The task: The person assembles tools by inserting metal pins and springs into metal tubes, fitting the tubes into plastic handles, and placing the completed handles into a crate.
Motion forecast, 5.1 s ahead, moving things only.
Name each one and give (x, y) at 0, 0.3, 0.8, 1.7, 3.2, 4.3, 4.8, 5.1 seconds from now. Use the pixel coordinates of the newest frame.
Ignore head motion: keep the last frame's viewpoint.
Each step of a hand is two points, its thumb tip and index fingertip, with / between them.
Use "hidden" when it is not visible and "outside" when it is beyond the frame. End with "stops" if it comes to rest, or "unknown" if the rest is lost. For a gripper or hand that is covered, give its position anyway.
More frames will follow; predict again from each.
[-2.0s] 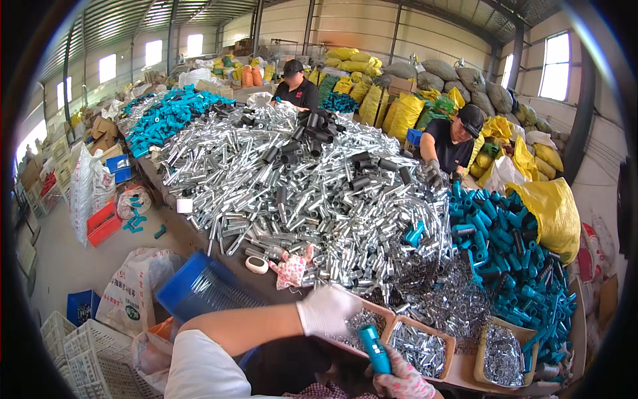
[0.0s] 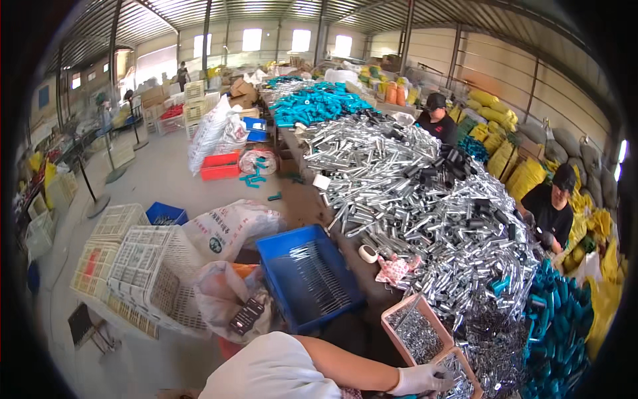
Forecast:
teal and black barrel with metal tube: (407, 395) (425, 384) (420, 383) (382, 377) (439, 388) (434, 389) (409, 392) (404, 390)
teal pistol-grip handle: hidden hidden hidden hidden hidden (510, 365) outside outside
left hand: (453, 385)/(447, 388) (425, 397)/outside outside/(413, 396) (374, 391)/(375, 379) outside/(428, 386) (428, 396)/(429, 384) (403, 389)/(410, 380) (397, 391)/(401, 382)
right hand: outside outside outside/(446, 375) (417, 332)/(416, 328) outside/(470, 375) (531, 350)/(502, 361) outside outside

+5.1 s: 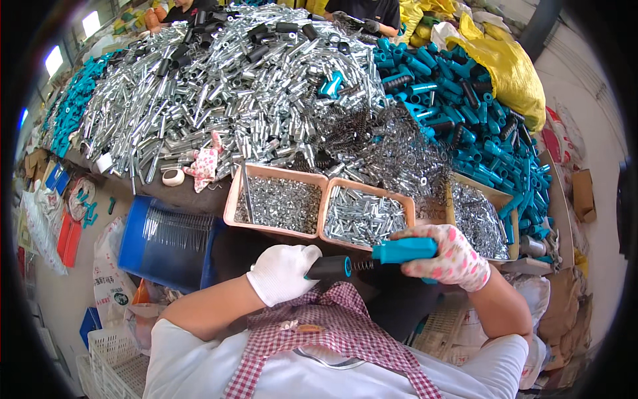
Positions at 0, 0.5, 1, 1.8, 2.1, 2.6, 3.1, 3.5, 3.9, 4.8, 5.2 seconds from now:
teal and black barrel with metal tube: (325, 267) (322, 268) (326, 290) (318, 271) (307, 283) (320, 248) (309, 230) (289, 214) (270, 245) hidden hidden
teal pistol-grip handle: (409, 250) (396, 270) (363, 288) hidden hidden (365, 257) (357, 272) (347, 216) (306, 225) hidden hidden
left hand: (319, 274)/(313, 262) (306, 273)/(307, 259) (306, 317)/(311, 310) (306, 288)/(306, 278) (300, 311)/(299, 303) (299, 241)/(298, 232) (299, 225)/(305, 213) (290, 233)/(289, 224) (272, 251)/(266, 237) (292, 311)/(284, 309) (290, 327)/(288, 321)
right hand: (407, 274)/(392, 245) (394, 282)/(380, 254) (375, 287)/(356, 296) (365, 287)/(343, 275) (366, 300)/(338, 295) (360, 273)/(347, 246) (366, 261)/(336, 251) (375, 277)/(382, 223) (307, 262)/(284, 232) (284, 262)/(271, 255) (280, 307)/(266, 292)

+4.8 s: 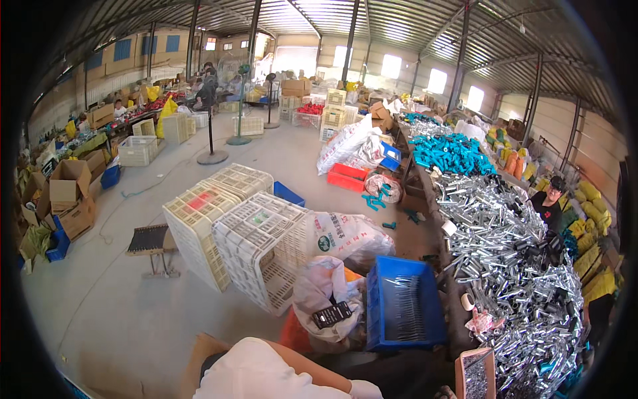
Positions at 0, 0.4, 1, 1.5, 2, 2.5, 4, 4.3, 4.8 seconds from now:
teal and black barrel with metal tube: hidden hidden hidden hidden outside outside (469, 391) (461, 373) (453, 360)
teal pistol-grip handle: hidden hidden hidden outside outside outside outside (488, 389) (484, 378)
left hand: outside outside outside outside outside outside (458, 387)/(465, 384) (446, 381)/(455, 386) (465, 356)/(470, 367)
right hand: (447, 398)/(447, 388) outside/(435, 393) outside outside outside outside outside outside/(470, 390) (470, 385)/(490, 375)

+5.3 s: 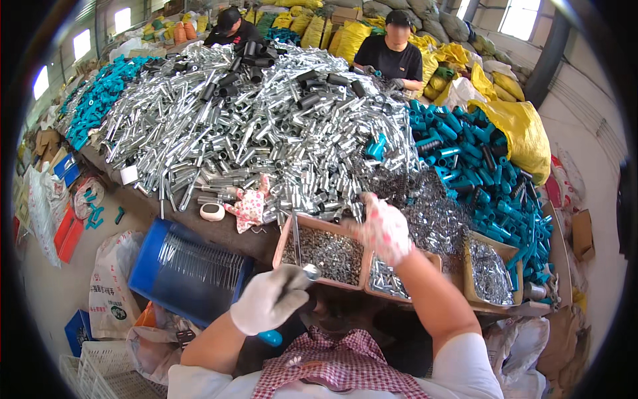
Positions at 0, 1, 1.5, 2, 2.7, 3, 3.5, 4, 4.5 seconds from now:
teal and black barrel with metal tube: (294, 289) (327, 320) (362, 327) hidden hidden hidden hidden hidden hidden
teal pistol-grip handle: (269, 337) (272, 306) (301, 313) hidden hidden hidden hidden hidden hidden
left hand: (299, 290)/(295, 285) (355, 334)/(360, 317) (365, 336)/(366, 324) (372, 340)/(380, 328) (370, 340)/(374, 330) (372, 345)/(376, 334) (371, 345)/(374, 338) (364, 340)/(357, 340) (354, 339)/(354, 330)
right hand: (340, 230)/(361, 208) (387, 320)/(384, 332) (391, 344)/(392, 325) (388, 346)/(394, 327) (391, 346)/(395, 336) (393, 345)/(394, 339) (383, 349)/(389, 341) (374, 354)/(384, 343) (369, 352)/(366, 344)

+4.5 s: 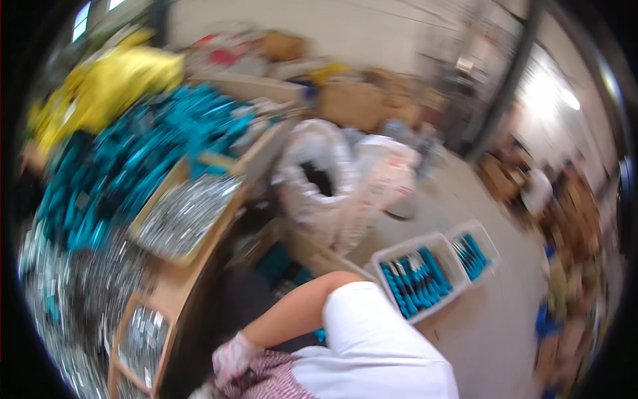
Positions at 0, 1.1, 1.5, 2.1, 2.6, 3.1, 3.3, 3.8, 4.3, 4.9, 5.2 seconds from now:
teal and black barrel with metal tube: hidden hidden hidden hidden (253, 373) (239, 357) (242, 356) (242, 322) (264, 306) (300, 287) (315, 289)
teal pistol-grip handle: hidden (274, 335) hidden hidden hidden (279, 334) (285, 339) (288, 274) (301, 269) (337, 303) (340, 302)
left hand: (221, 393)/(211, 390) (240, 338)/(246, 330) (228, 359)/(232, 352) (236, 360)/(239, 358) (233, 369)/(242, 368) (201, 368)/(204, 368) (201, 361)/(202, 361) (204, 334)/(222, 331) (229, 304)/(245, 310) (289, 316)/(272, 300) (278, 337)/(274, 328)
right hand: (235, 384)/(229, 381) (250, 335)/(249, 341) (227, 362)/(220, 359) (219, 384)/(211, 382) (229, 369)/(216, 367) (259, 340)/(253, 345) (268, 328)/(269, 348) (277, 296)/(254, 304) (310, 299)/(307, 272) (337, 305)/(335, 301) (339, 301)/(342, 302)

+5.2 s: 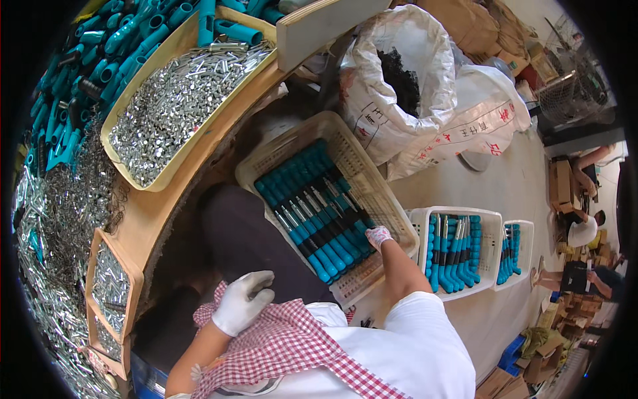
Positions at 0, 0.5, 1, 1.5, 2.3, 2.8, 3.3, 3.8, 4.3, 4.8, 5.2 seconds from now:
silver metal tube: hidden hidden hidden hidden hidden (86, 325) (141, 339) (125, 214) (140, 304) (138, 301) (152, 346)
left hand: (273, 294)/(273, 274) (270, 294)/(268, 278) (240, 294)/(239, 275) (85, 327)/(82, 320) (55, 301)/(57, 309) (83, 332)/(69, 321) (143, 348)/(133, 339) (105, 300)/(104, 295) (84, 255)/(77, 254) (104, 330)/(96, 312) (163, 360)/(147, 346)
right hand: (370, 233)/(372, 233) (364, 238)/(371, 235) (330, 202)/(328, 189) (145, 301)/(127, 307) (130, 287)/(112, 286) (119, 346)/(99, 306) (165, 354)/(127, 311) (134, 224)/(129, 230) (158, 326)/(148, 294) (153, 315)/(140, 292) (164, 349)/(138, 342)

